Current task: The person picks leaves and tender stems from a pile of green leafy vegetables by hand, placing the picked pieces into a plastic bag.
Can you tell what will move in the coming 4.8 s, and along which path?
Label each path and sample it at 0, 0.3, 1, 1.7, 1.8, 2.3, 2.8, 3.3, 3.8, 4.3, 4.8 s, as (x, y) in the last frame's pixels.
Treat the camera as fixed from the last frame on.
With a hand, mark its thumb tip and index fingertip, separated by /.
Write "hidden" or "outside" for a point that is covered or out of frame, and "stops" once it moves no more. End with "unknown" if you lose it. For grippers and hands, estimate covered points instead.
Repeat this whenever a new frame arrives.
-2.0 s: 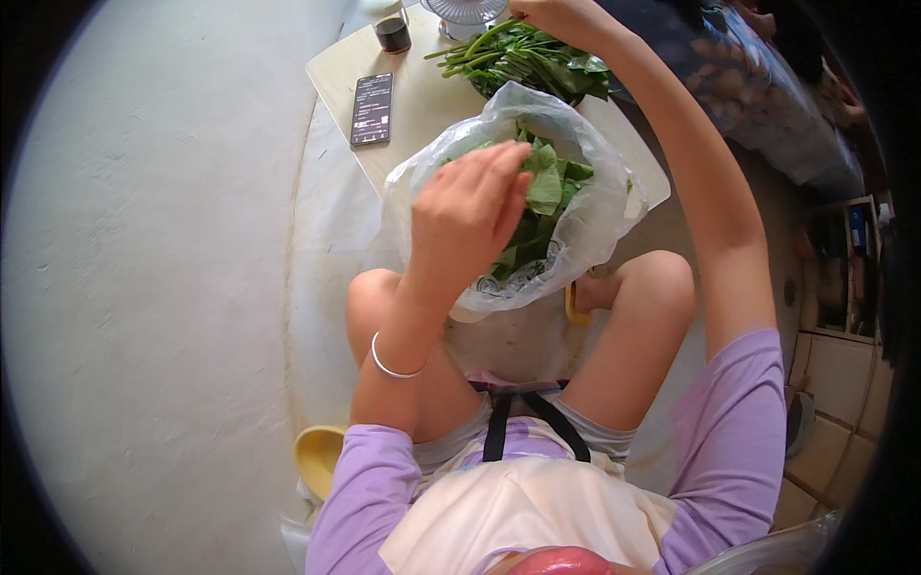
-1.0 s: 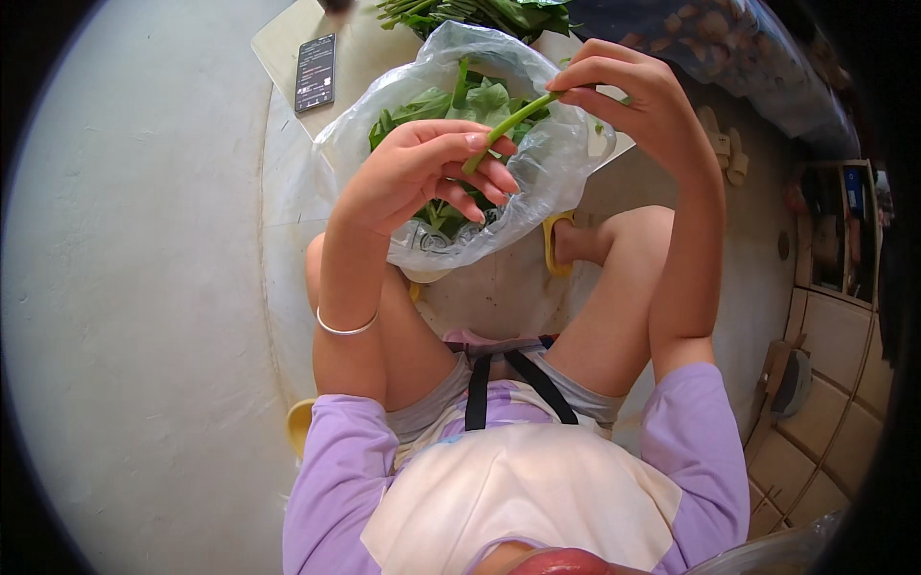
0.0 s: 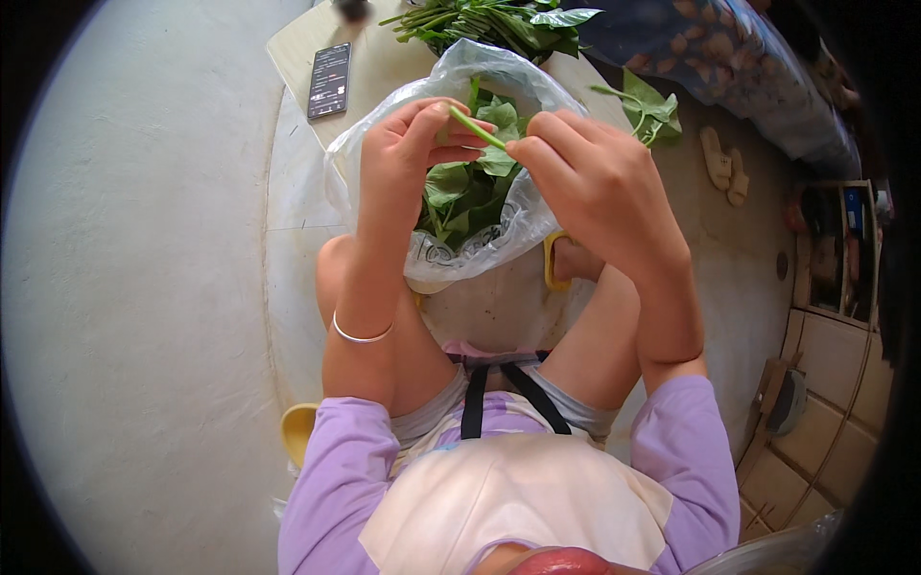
leafy green vegetable stem: (501, 144) (530, 114) (568, 88) (512, 120) (497, 120) (488, 116) (487, 118) (535, 114) (512, 133) (519, 124) (498, 133)
left hand: (441, 102)/(464, 106) (452, 111)/(463, 99) (421, 104)/(432, 71) (482, 130)/(485, 118) (472, 123)/(472, 116) (462, 117)/(476, 114) (461, 116)/(472, 110) (368, 96)/(393, 89) (491, 146)/(496, 115) (476, 139)/(481, 123) (469, 133)/(468, 128)
right hand: (541, 165)/(531, 149) (549, 121)/(554, 113) (583, 100)/(582, 84) (527, 138)/(528, 124) (514, 141)/(517, 127) (506, 135)/(509, 123) (513, 138)/(508, 123) (547, 124)/(550, 114) (513, 144)/(515, 122) (524, 137)/(529, 119) (524, 157)/(523, 149)

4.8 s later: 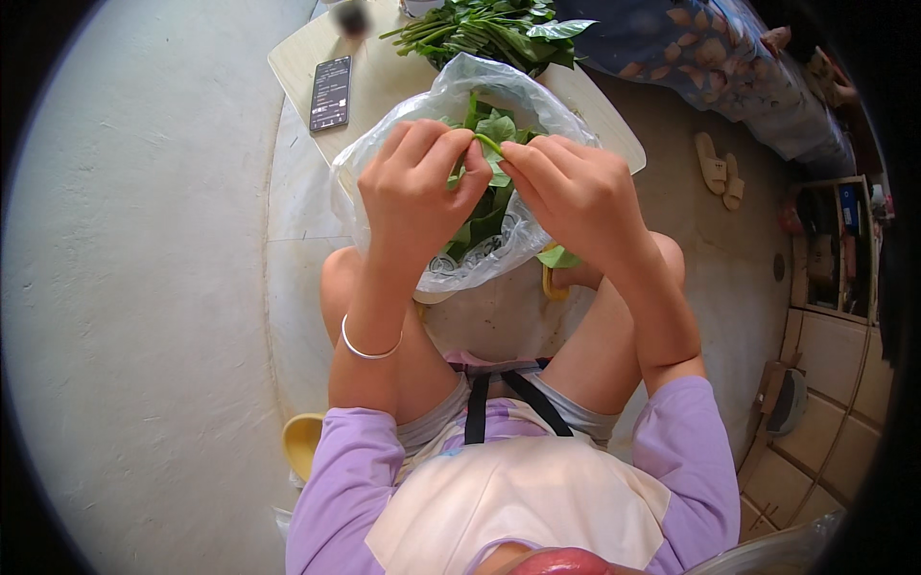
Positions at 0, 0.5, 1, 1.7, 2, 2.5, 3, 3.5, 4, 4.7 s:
leafy green vegetable stem: (497, 147) (557, 176) (537, 194) (572, 196) (582, 188) (596, 180) (588, 151) (513, 145) (509, 143) (548, 138)
left hand: (469, 146)/(467, 142) (412, 111)/(423, 106) (501, 157)/(495, 150) (498, 169)/(492, 158) (491, 160)/(481, 156) (483, 155)/(481, 150) (406, 117)/(423, 111) (430, 115)/(456, 106) (437, 115)/(453, 104) (492, 159)/(507, 148)
right hand: (521, 170)/(521, 162) (518, 161)/(519, 149) (508, 135)/(500, 141) (518, 150)/(522, 168) (526, 146)/(530, 165) (538, 142)/(538, 160) (551, 94)/(553, 118) (467, 135)/(450, 135) (475, 130)/(450, 130) (523, 105)/(497, 97)

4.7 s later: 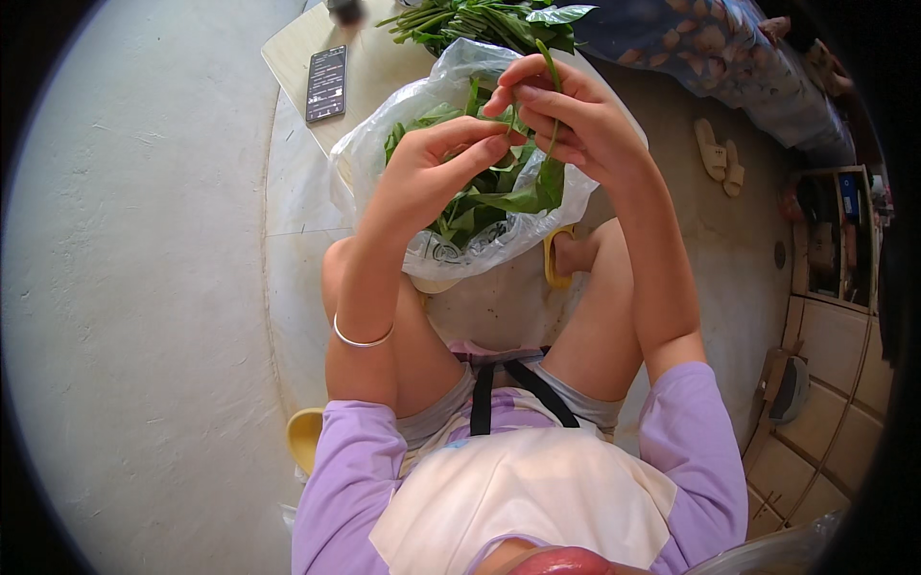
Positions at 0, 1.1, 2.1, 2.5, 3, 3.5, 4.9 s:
leafy green vegetable stem: (554, 122) (545, 118) (560, 69) (557, 115) (542, 117) (483, 90) (529, 78)
left hand: (497, 144)/(511, 133) (477, 117)/(476, 102) (422, 99)/(437, 99) (431, 99)/(456, 100) (458, 121)/(490, 130) (470, 119)/(485, 135) (469, 113)/(472, 95)
right hand: (528, 89)/(502, 81) (523, 66)/(493, 76) (580, 68)/(548, 36) (549, 67)/(516, 49) (505, 91)/(493, 93) (496, 133)/(486, 120) (527, 67)/(505, 66)

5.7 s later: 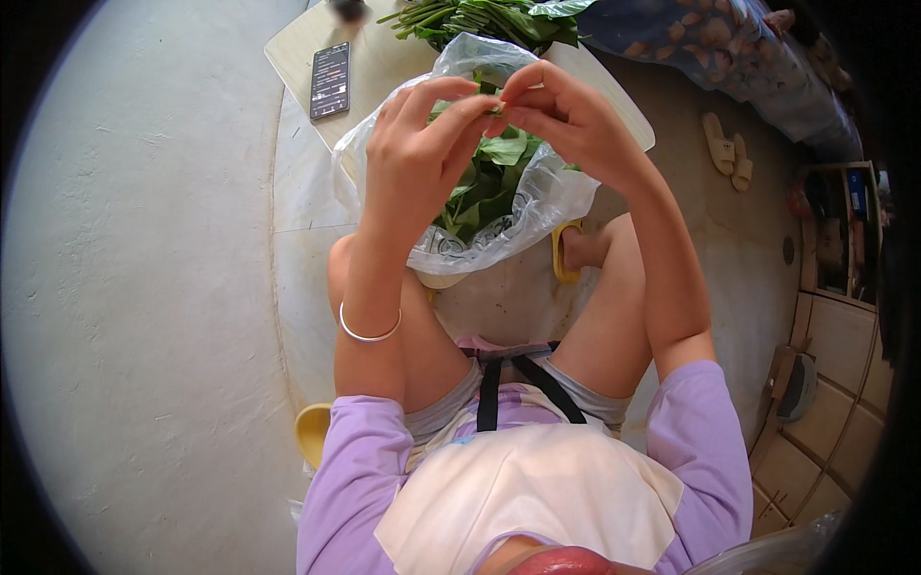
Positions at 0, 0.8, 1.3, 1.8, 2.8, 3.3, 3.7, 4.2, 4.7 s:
leafy green vegetable stem: (499, 108) (479, 104) (521, 117) (521, 120) (518, 101) hidden hidden hidden hidden
left hand: (481, 125)/(492, 99) (472, 113)/(462, 115) (455, 103)/(467, 84) (459, 105)/(462, 100) (423, 91)/(431, 85) (424, 89)/(428, 77) (498, 135)/(491, 105) (517, 153)/(500, 128) (511, 126)/(506, 116)
right hand: (512, 108)/(506, 98) (489, 117)/(493, 105) (512, 90)/(500, 84) (521, 95)/(487, 109) (528, 94)/(501, 104) (567, 34)/(514, 26) (564, 31)/(540, 55) (468, 0)/outside (406, 2)/(402, 4)

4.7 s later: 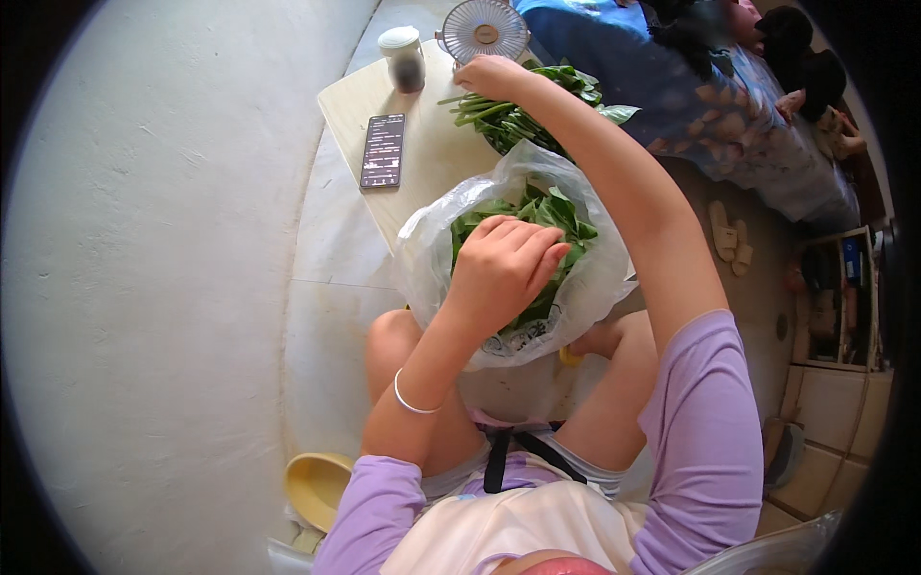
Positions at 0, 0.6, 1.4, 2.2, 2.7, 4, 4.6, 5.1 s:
leafy green vegetable stem with thick stalk: hidden (534, 73) (531, 61) (597, 238) (587, 242) (581, 229) (594, 231) (588, 247)
left hand: (563, 246)/(559, 236) (571, 263)/(564, 252) (568, 267)/(564, 251) (504, 215)/(523, 208) (526, 255)/(538, 260) (507, 213)/(523, 208) (536, 247)/(544, 204) (530, 233)/(533, 227)
right hand: (466, 84)/(461, 84) (483, 101)/(483, 94) (529, 59)/(524, 56) (603, 239)/(588, 237) (591, 243)/(577, 240) (583, 240)/(571, 225) (598, 239)/(587, 219) (588, 256)/(577, 238)

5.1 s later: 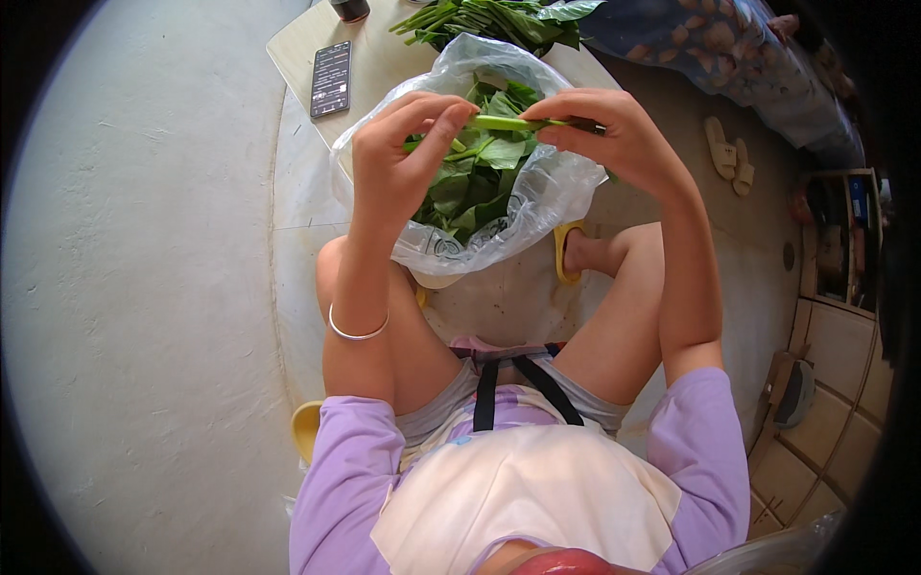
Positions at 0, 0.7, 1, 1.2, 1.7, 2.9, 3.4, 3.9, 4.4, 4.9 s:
leafy green vegetable stem with thick stalk: (541, 125) (646, 107) (635, 100) (581, 105) (501, 133) (549, 137) (526, 111) (534, 95) (542, 80) (557, 91)
left hand: (465, 114)/(470, 109) (576, 37)/(568, 36) (559, 35)/(567, 22) (533, 64)/(540, 87) (471, 129)/(496, 153) (479, 113)/(471, 119) (483, 108)/(489, 124) (482, 96)/(496, 107) (442, 101)/(435, 97) (483, 94)/(494, 53)
right hand: (543, 137)/(528, 118) (642, 112)/(635, 99) (635, 104)/(624, 95) (592, 109)/(579, 100) (510, 129)/(499, 127) (512, 136)/(517, 135) (520, 115)/(519, 107) (526, 103)/(518, 87) (550, 85)/(548, 71) (545, 89)/(535, 79)

